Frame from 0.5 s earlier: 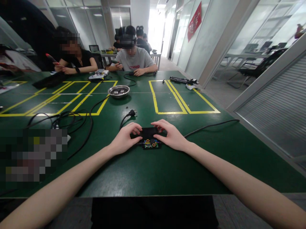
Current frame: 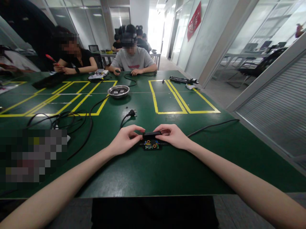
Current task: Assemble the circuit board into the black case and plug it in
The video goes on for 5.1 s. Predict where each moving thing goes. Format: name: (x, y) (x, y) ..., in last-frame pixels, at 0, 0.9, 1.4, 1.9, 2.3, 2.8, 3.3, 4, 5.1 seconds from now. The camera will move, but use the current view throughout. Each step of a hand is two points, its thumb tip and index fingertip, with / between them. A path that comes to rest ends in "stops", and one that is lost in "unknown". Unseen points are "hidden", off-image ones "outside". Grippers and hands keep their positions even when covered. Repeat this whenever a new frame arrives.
black case top cover: (151, 135) (152, 136) (152, 140) (151, 143) (153, 142) (152, 141) (152, 143) (152, 143) (148, 139)
left hand: (142, 138)/(145, 133) (145, 138)/(148, 137) (144, 142)/(147, 138) (145, 152)/(148, 140) (145, 148)/(147, 139) (145, 146)/(148, 138) (144, 146)/(147, 142) (152, 150)/(150, 141) (150, 145)/(146, 138)
right hand: (155, 137)/(153, 135) (156, 139)/(149, 137) (154, 145)/(148, 138) (155, 149)/(150, 142) (159, 150)/(149, 139) (158, 144)/(150, 137) (156, 146)/(151, 142) (153, 149)/(153, 142) (152, 144)/(153, 140)

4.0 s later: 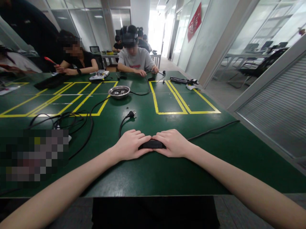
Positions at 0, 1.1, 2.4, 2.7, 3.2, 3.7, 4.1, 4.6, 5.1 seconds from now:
circuit board with power cord: hidden hidden hidden hidden (198, 110) (201, 111) (205, 109) (185, 124) (155, 147)
black case top cover: (153, 143) (148, 139) (199, 107) (203, 108) (203, 107) (210, 109) hidden hidden hidden
black case bottom shell: (153, 148) (148, 143) (198, 110) (202, 111) (200, 112) (202, 114) (197, 119) (185, 129) (153, 156)
left hand: (152, 150)/(150, 141) (150, 145)/(147, 138) (144, 138)/(147, 136) (145, 139)/(148, 136) (145, 141)/(150, 134) (145, 141)/(151, 136) (145, 142)/(150, 138) (146, 143)/(150, 140) (151, 153)/(152, 142)
right hand: (153, 149)/(153, 142) (152, 144)/(153, 140) (194, 110)/(200, 106) (198, 110)/(204, 108) (201, 108)/(203, 109) (206, 109)/(211, 106) (199, 111)/(205, 108) unknown

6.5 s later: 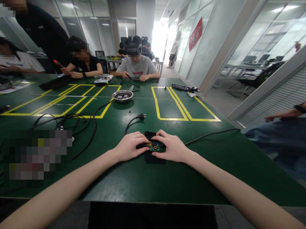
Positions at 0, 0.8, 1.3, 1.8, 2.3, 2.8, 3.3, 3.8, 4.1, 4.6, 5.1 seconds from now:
black case bottom shell: (155, 159) (155, 159) (155, 159) (155, 159) (155, 153) (153, 151) (153, 152) (154, 151) (153, 151) stops
left hand: (148, 148)/(149, 145) (147, 147)/(148, 138) (146, 146)/(148, 140) (144, 146)/(144, 146) (141, 150)/(142, 150) (140, 148)/(141, 148) (141, 147)/(141, 148) (142, 147)/(142, 150) (142, 146)/(142, 149) (141, 143)/(145, 137) (142, 143)/(146, 139)
right hand: (153, 154)/(151, 141) (153, 155)/(151, 141) (152, 151)/(151, 139) (163, 140)/(160, 144) (161, 144)/(158, 147) (161, 141)/(157, 144) (162, 138)/(158, 140) (160, 138)/(155, 137) (160, 137)/(155, 135) (159, 137)/(153, 138) (161, 137)/(157, 134)

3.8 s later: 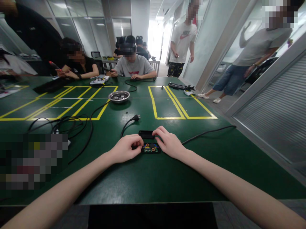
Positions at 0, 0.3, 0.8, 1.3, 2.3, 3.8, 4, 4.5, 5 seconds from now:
black case top cover: (146, 134) (147, 134) (147, 133) (151, 136) (151, 139) (150, 144) (153, 143) (152, 144) (152, 145)
left hand: (139, 148)/(140, 150) (140, 146)/(139, 150) (139, 144)/(142, 137) (140, 144)/(144, 139) (140, 144)/(145, 139) (144, 152)/(147, 143) (144, 150)/(146, 142) (145, 152)/(146, 142) (142, 149)/(142, 147)
right hand: (157, 138)/(152, 137) (158, 136)/(153, 134) (157, 136)/(151, 138) (159, 136)/(154, 134) (156, 143)/(153, 139) (156, 149)/(150, 143) (156, 152)/(148, 142) (158, 148)/(149, 142) (157, 150)/(148, 143)

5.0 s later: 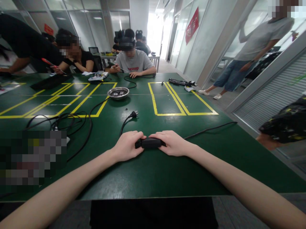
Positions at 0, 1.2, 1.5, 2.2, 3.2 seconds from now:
black case top cover: (152, 142) (152, 142) (150, 141) (147, 140) (163, 120)
black case bottom shell: (152, 147) (152, 146) (152, 146) (147, 145) (162, 124)
left hand: (142, 146)/(142, 144) (150, 148)/(148, 141) (151, 146)/(146, 142) (149, 148)/(144, 140) (145, 138)/(147, 128)
right hand: (157, 147)/(148, 140) (151, 148)/(148, 139) (153, 146)/(147, 137) (152, 146)/(151, 141) (163, 127)/(160, 116)

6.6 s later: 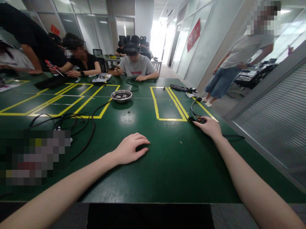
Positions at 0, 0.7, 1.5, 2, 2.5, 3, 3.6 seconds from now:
circuit board with power cord: (198, 120) (154, 152) (151, 148) (151, 146) (151, 145) stops
black case bottom shell: (192, 120) (155, 156) stops
left hand: (147, 149)/(150, 146) (148, 155)/(147, 150) (143, 147)/(144, 147) (143, 146)/(144, 146) (144, 146)/(145, 143) (143, 145)/(146, 141) (143, 143)/(145, 142)
right hand: (192, 121)/(196, 119) (154, 166)/(149, 151) (152, 165)/(148, 142) (149, 154)/(153, 143) (150, 152)/(154, 143) (151, 150)/(152, 143) (157, 146)/(157, 140)

